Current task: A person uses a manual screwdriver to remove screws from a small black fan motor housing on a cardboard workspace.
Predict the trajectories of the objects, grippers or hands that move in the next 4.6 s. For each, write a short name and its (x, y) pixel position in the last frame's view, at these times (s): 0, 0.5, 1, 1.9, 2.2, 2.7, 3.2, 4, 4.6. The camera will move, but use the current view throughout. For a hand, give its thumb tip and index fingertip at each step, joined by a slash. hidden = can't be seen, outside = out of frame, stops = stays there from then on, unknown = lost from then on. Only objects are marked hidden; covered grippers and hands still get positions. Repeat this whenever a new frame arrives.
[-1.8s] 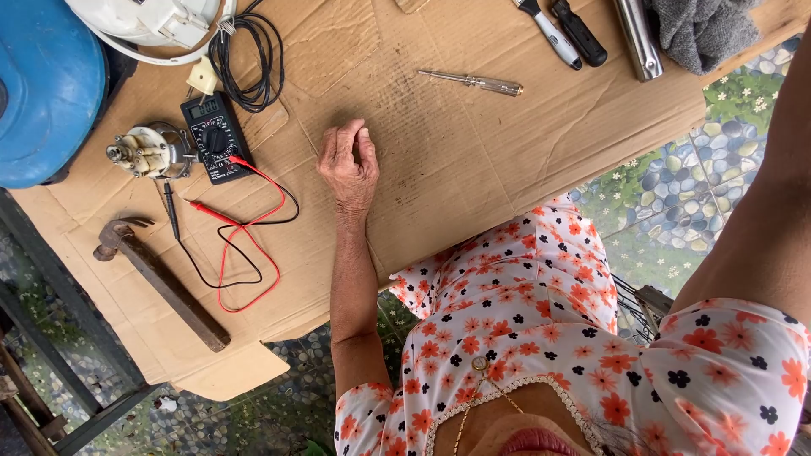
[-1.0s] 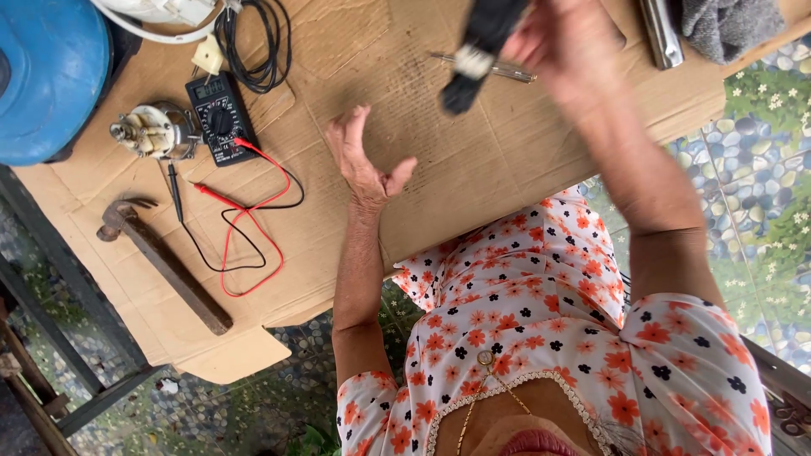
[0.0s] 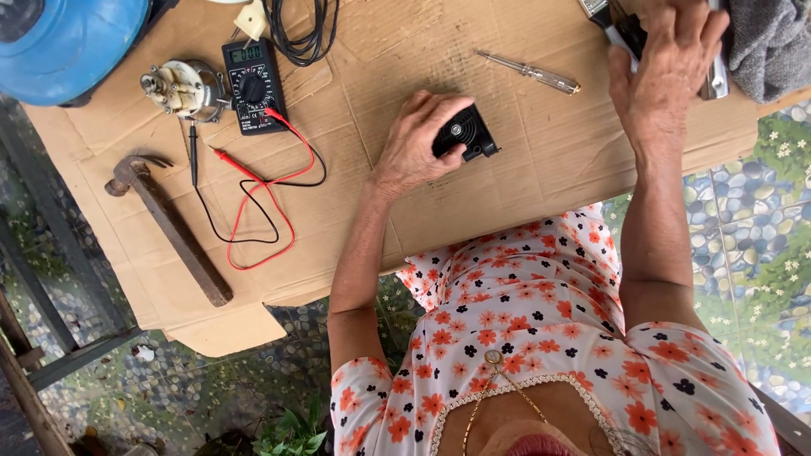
small black fan motor housing: (460, 132) (473, 116) (471, 113) (474, 123) (469, 118) stops
long black fan neck with orange knob: hidden hidden (431, 36) (444, 57) stops
clear-handled tester screwdriver: (530, 71) (530, 71) (530, 71) (530, 71) (530, 71) (530, 71) (530, 71) (538, 78) (529, 92)
left hand: (461, 146)/(471, 101) (476, 141)/(463, 95) (479, 140)/(457, 88) (453, 141)/(461, 99) (447, 134)/(455, 95) (447, 136)/(450, 100) (448, 138)/(453, 102) (457, 133)/(445, 96) (447, 129)/(448, 101)

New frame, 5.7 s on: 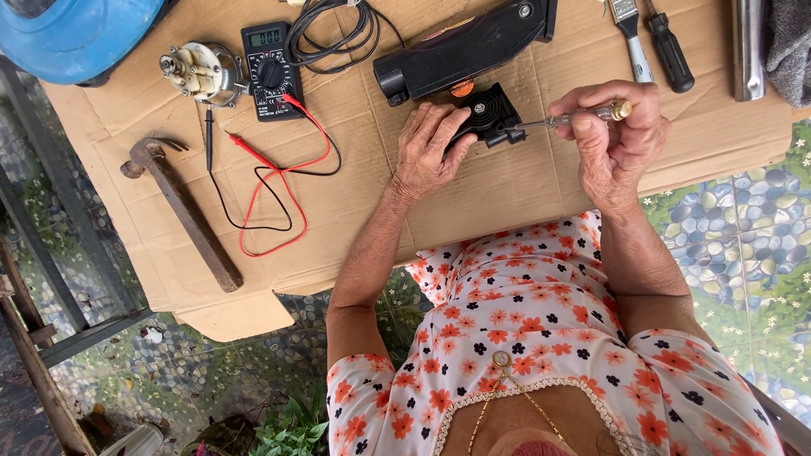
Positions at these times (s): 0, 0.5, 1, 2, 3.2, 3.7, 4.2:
small black fan motor housing: (482, 114) (488, 121) (484, 119) (492, 128) (482, 116) stops
clear-handled tester screwdriver: (566, 119) (533, 110) (526, 96) (542, 88) (509, 114) (503, 153) (481, 171)
right hand: (572, 114)/(592, 97) (508, 106)/(523, 77) (492, 77)/(531, 57) (523, 50)/(540, 62) (508, 108)/(516, 86) (504, 140)/(505, 132) (510, 165)/(527, 169)

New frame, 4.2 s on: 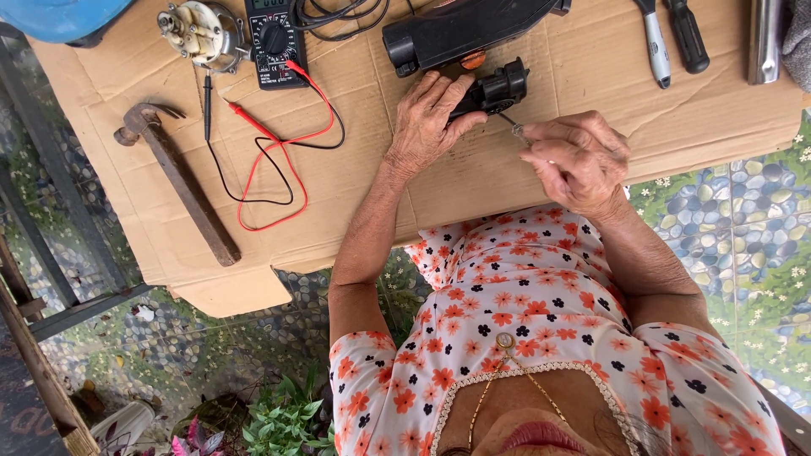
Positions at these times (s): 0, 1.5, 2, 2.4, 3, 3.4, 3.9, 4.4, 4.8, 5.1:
small black fan motor housing: (490, 92) (488, 99) (441, 114) (442, 112) (454, 100) (454, 101) (456, 98) stops
clear-handled tester screwdriver: (520, 130) hidden hidden hidden (437, 106) (434, 99) (444, 90) (446, 91) (428, 91) (430, 90)
left hand: (485, 115)/(471, 77) (492, 115)/(474, 83) (458, 114)/(436, 83) (461, 112)/(439, 86) (458, 114)/(437, 83) (457, 116)/(437, 82) (456, 113)/(437, 83) (455, 111)/(433, 81) stops
right hand: (519, 144)/(538, 149) (483, 129)/(476, 111) (431, 127)/(413, 112) (420, 125)/(400, 115) (429, 103)/(412, 85) (426, 98)/(407, 83) (441, 100)/(421, 80) (446, 103)/(427, 81) (434, 98)/(409, 78) (428, 97)/(410, 77)

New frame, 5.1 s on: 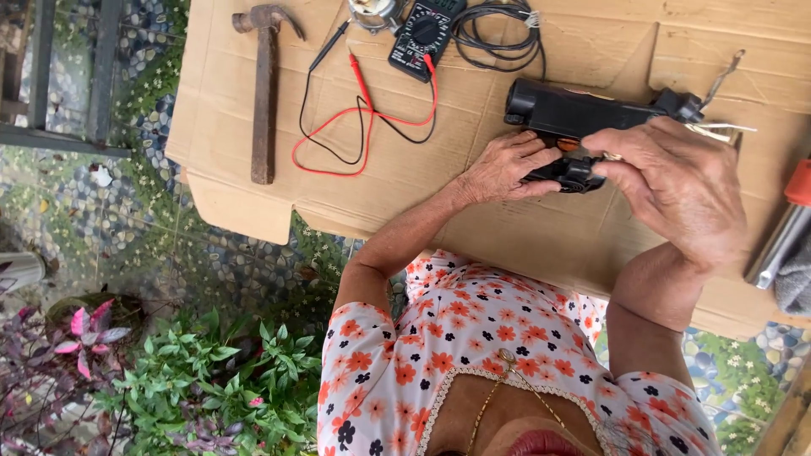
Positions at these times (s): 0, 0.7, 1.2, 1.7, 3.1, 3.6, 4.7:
right hand: (594, 162)/(594, 140) (610, 174)/(604, 153) (620, 188)/(615, 164) (620, 167)/(610, 148) (593, 168)/(581, 155) (602, 179)/(599, 161) (607, 178)/(599, 164)

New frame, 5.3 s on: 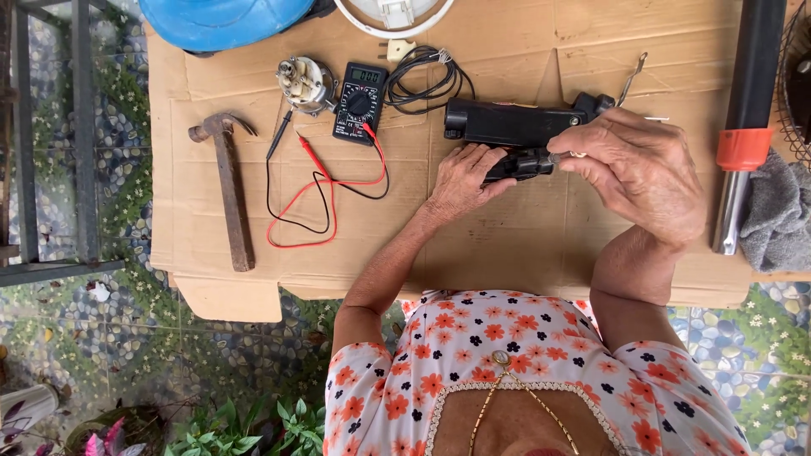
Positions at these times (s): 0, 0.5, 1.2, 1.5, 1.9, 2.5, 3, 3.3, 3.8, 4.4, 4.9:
small black fan motor housing: (520, 163) (549, 152) (536, 112) (536, 113) (537, 115) (534, 109) (532, 105) (536, 105) (545, 109) (536, 100) (524, 66)
clear-handled tester screwdriver: (561, 156) (584, 127) (623, 127) (617, 132) (607, 139) (608, 136) (600, 131) (601, 134) (589, 153) (591, 131) (600, 112)
left hand: (512, 179)/(504, 150) (543, 169)/(524, 151) (518, 122)/(505, 103) (516, 123)/(506, 106) (519, 124)/(507, 107) (517, 116)/(503, 103) (516, 111)/(504, 99) (520, 112)/(509, 100) (528, 117)/(516, 107) (521, 108)/(510, 91) (509, 82)/(495, 64)
right hand: (557, 164)/(558, 145) (579, 134)/(588, 109) (633, 136)/(696, 110) (624, 141)/(679, 119) (611, 148)/(661, 128) (611, 151)/(663, 128) (597, 144)/(636, 133) (595, 140)/(649, 121) (583, 174)/(610, 158) (591, 144)/(618, 137) (590, 137)/(624, 118)

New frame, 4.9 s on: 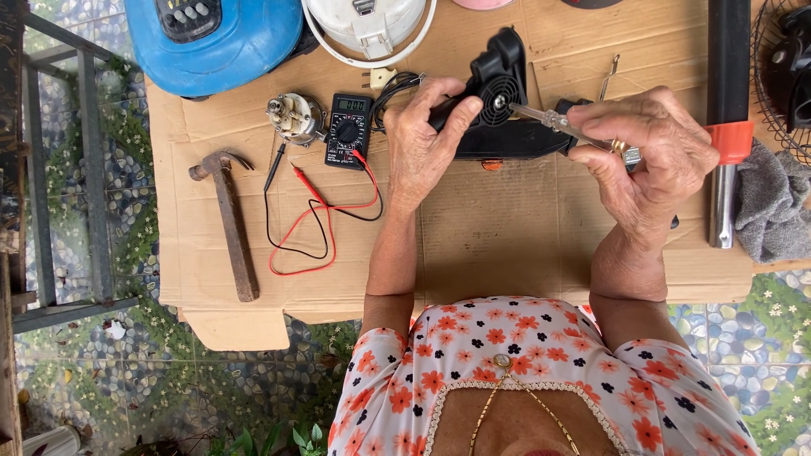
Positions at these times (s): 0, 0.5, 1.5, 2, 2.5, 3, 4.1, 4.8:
small black fan motor housing: (492, 89) (468, 64) (457, 53) (466, 63) (468, 60) (463, 58) (467, 64) (474, 68)
clear-handled tester screwdriver: (561, 124) (553, 112) (544, 105) (550, 104) (548, 112) (549, 110) (566, 117) (547, 122)
left hand: (480, 104)/(465, 89) (452, 89)/(439, 75) (454, 91)/(426, 69) (459, 96)/(435, 75) (463, 95)/(436, 73) (446, 88)/(428, 65) (444, 87)/(481, 62) (444, 89)/(475, 70)
right hand: (555, 148)/(584, 127) (561, 128)/(581, 119) (545, 122)/(552, 103) (548, 112)/(562, 93) (540, 120)/(561, 112) (553, 122)/(560, 120) (565, 126)/(593, 112) (542, 137)/(567, 119)

